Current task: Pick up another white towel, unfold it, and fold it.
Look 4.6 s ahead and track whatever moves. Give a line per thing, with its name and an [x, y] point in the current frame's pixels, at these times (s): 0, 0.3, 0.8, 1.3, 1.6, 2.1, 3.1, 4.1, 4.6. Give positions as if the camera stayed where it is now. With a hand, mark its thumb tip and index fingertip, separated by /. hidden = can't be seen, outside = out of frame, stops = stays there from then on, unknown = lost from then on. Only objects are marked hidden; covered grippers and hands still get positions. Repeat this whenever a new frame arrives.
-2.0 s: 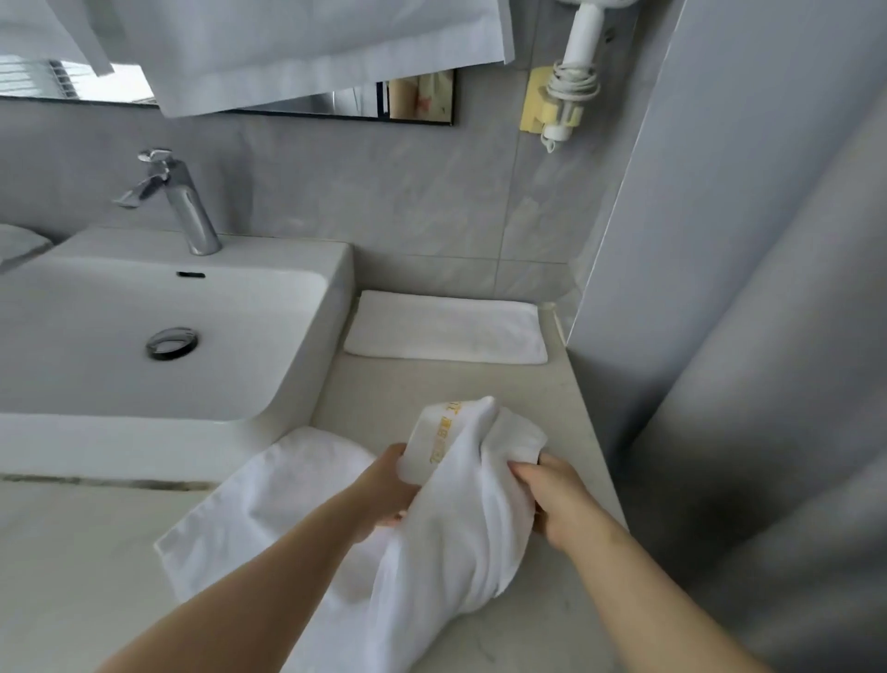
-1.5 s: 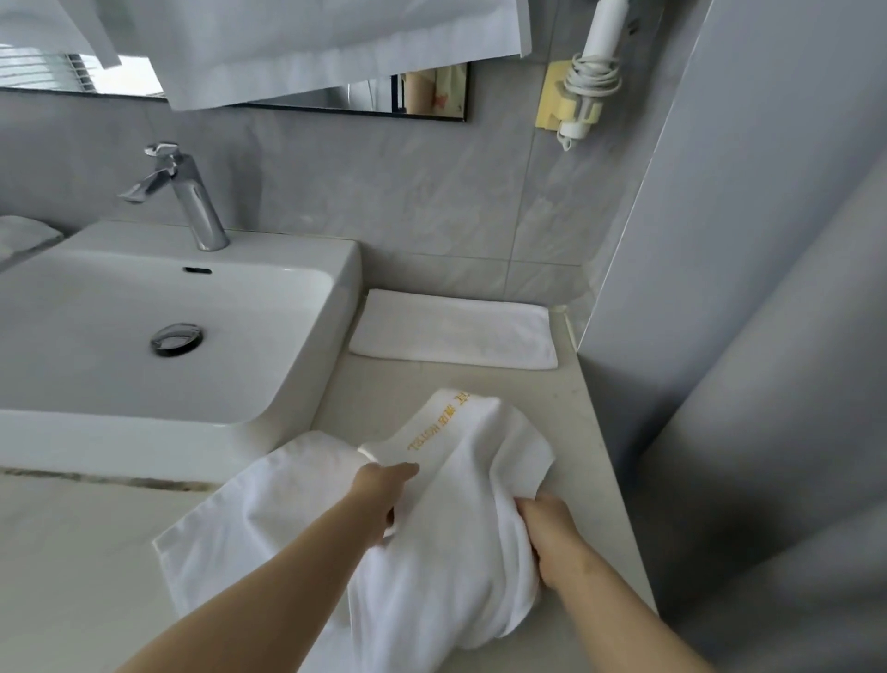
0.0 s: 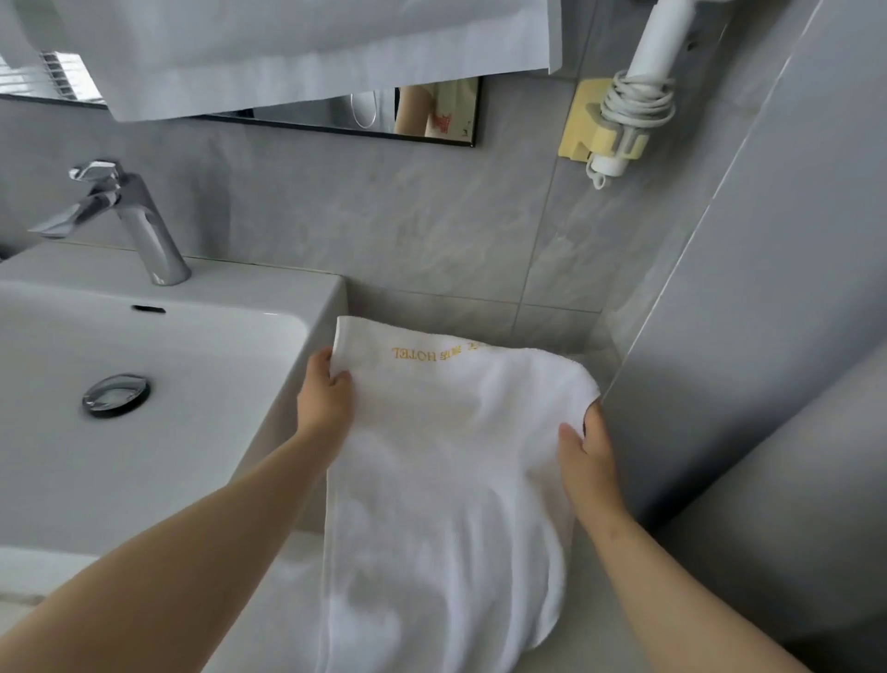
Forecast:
white towel with gold lettering: [437, 527] [426, 545] [408, 582] [388, 615] [397, 614] [438, 573] [455, 535] [456, 550] [461, 578]
left hand: [338, 375]/[343, 355] [378, 445]/[365, 418] [378, 541]/[375, 500] outside/[325, 587] outside/[328, 629] [315, 582]/[332, 587] outside/[404, 633] [375, 592]/[360, 613] [364, 656]/[381, 611]
right hand: [562, 426]/[568, 393] [526, 497]/[520, 485] [531, 542]/[517, 550] [512, 648]/[528, 643] [534, 649]/[530, 662] [569, 627]/[548, 589] [490, 667]/[484, 629] [489, 664]/outside [615, 654]/[611, 606]

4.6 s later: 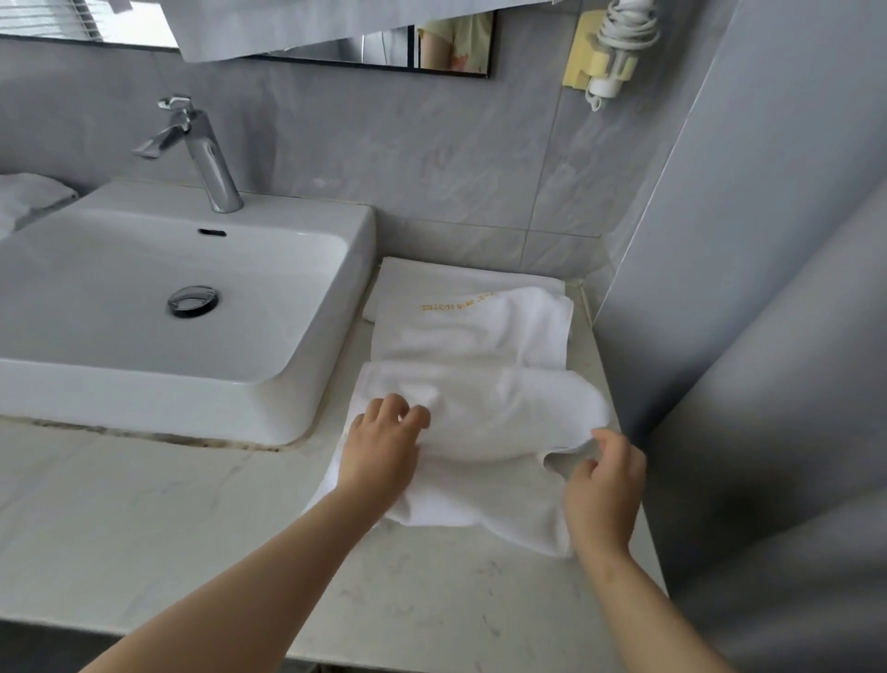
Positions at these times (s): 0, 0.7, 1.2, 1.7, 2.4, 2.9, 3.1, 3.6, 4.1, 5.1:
white towel with gold lettering: [478, 416] [466, 413] [465, 448] [446, 447] [452, 480] [456, 474] [459, 487] [450, 501] [454, 497] [456, 450]
left hand: [405, 470]/[417, 439] [393, 469]/[410, 454] [414, 503]/[378, 499] [394, 442]/[382, 434] [369, 503]/[370, 452] [407, 483]/[413, 421] [397, 503]/[394, 461] [421, 535]/[444, 459] [409, 498]/[427, 459] [383, 318]/[389, 326]
right hand: [594, 462]/[593, 435] [484, 468]/[490, 468] [479, 524]/[504, 517] [492, 467]/[500, 465] [524, 497]/[554, 516] [525, 463]/[545, 463] [552, 465]/[562, 487] [485, 573]/[482, 480] [543, 519]/[527, 472] [582, 330]/[577, 335]

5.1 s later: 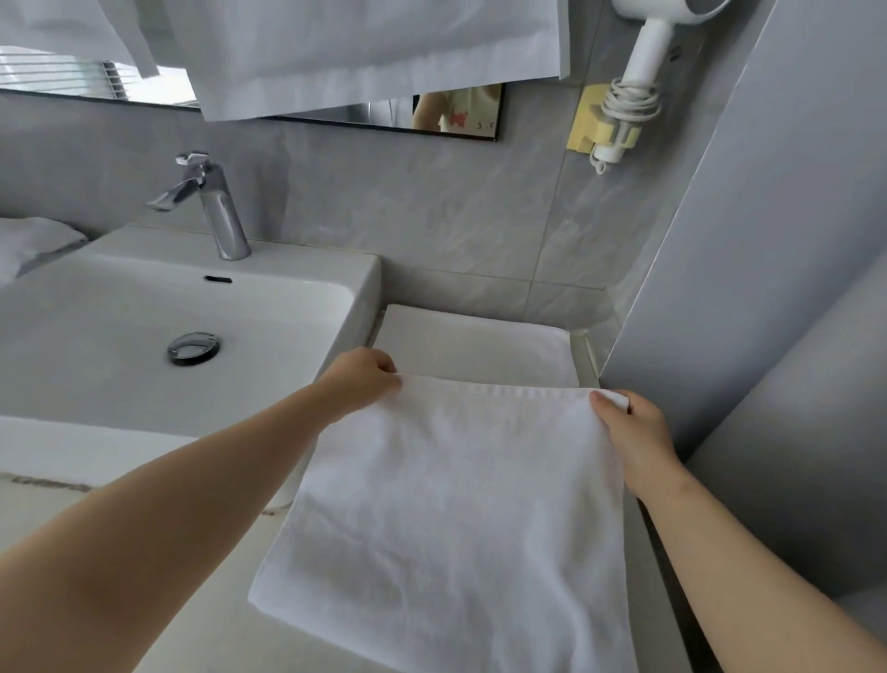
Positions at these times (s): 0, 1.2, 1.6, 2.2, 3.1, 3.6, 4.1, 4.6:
white towel with gold lettering: [464, 520] [458, 494] [471, 443] [496, 377] [498, 387] [506, 398] [509, 414] [485, 467]
left hand: [389, 376]/[395, 383] [397, 385]/[395, 385] [389, 331]/[381, 329] [364, 239]/[364, 245] [387, 253]/[377, 261] [390, 278]/[376, 281] [384, 255]/[394, 266] [397, 341]/[392, 349]
right hand: [595, 392]/[590, 397] [555, 389]/[553, 388] [591, 332]/[598, 333] [661, 261]/[657, 264] [674, 265]/[686, 266] [662, 278]/[675, 279] [674, 259]/[662, 278] [607, 369]/[612, 369]

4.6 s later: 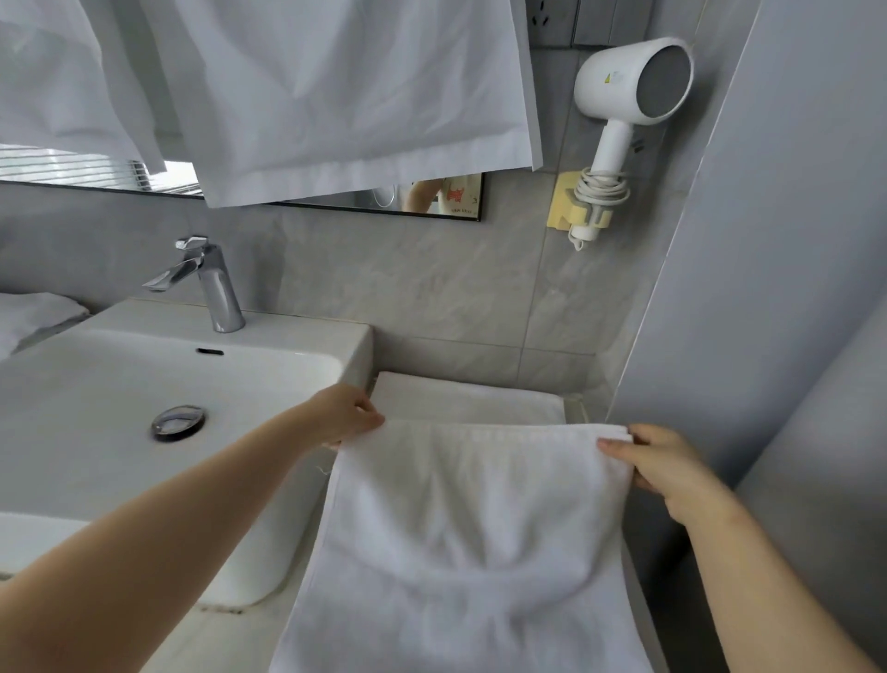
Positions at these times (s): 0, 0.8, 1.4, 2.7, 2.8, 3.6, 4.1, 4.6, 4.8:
white towel with gold lettering: [471, 555] [474, 580] [474, 580] [473, 585] [474, 583] [473, 584] [475, 584] [472, 564] [473, 564]
left hand: [381, 416]/[376, 424] [445, 492]/[446, 449] [381, 542]/[375, 505] [354, 605]/[348, 597] [356, 598]/[351, 590] [351, 600]/[337, 593] outside [335, 601]/[298, 536] [331, 607]/[303, 575]
right hand: [596, 445]/[601, 445] [506, 498]/[517, 460] [533, 586]/[548, 544] outside [611, 672]/outside [611, 670]/outside outside [595, 660]/[638, 630] [615, 635]/[646, 618]

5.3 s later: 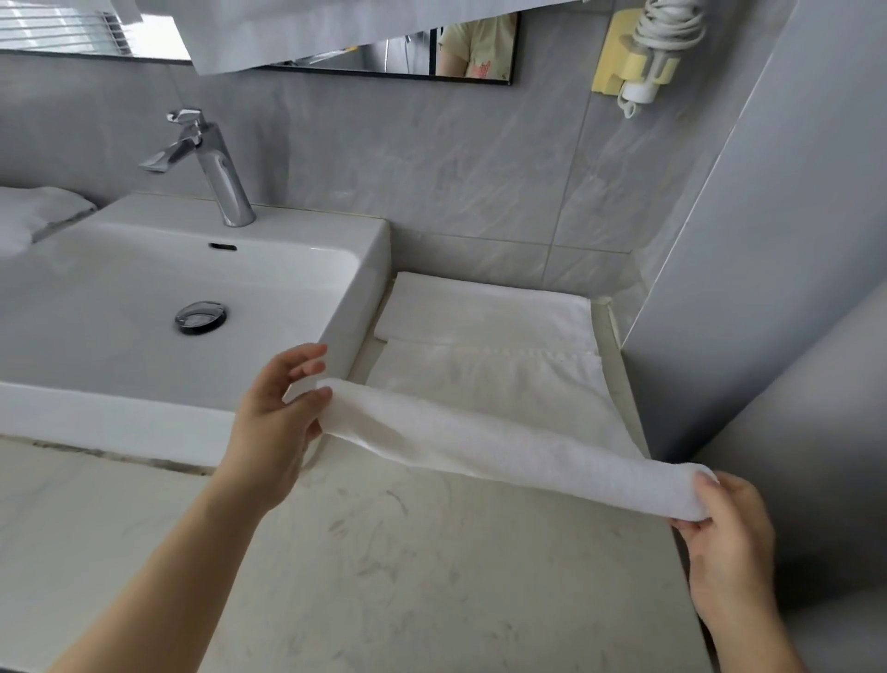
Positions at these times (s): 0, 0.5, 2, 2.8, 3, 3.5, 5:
white towel with gold lettering: [499, 430] [489, 480] [480, 487] [483, 472] [481, 471] [486, 460] [503, 470]
left hand: [326, 391]/[328, 355] [330, 532]/[338, 510] [416, 559]/[427, 544] [367, 522]/[409, 524] [331, 495]/[366, 485] [364, 437]/[349, 423] [390, 388]/[392, 397]
right hand: [690, 477]/[688, 478] [647, 567]/[666, 581] [478, 655]/[482, 581] [545, 582]/[521, 572] [579, 555]/[590, 563] [613, 509]/[624, 495] [629, 428]/[627, 427]

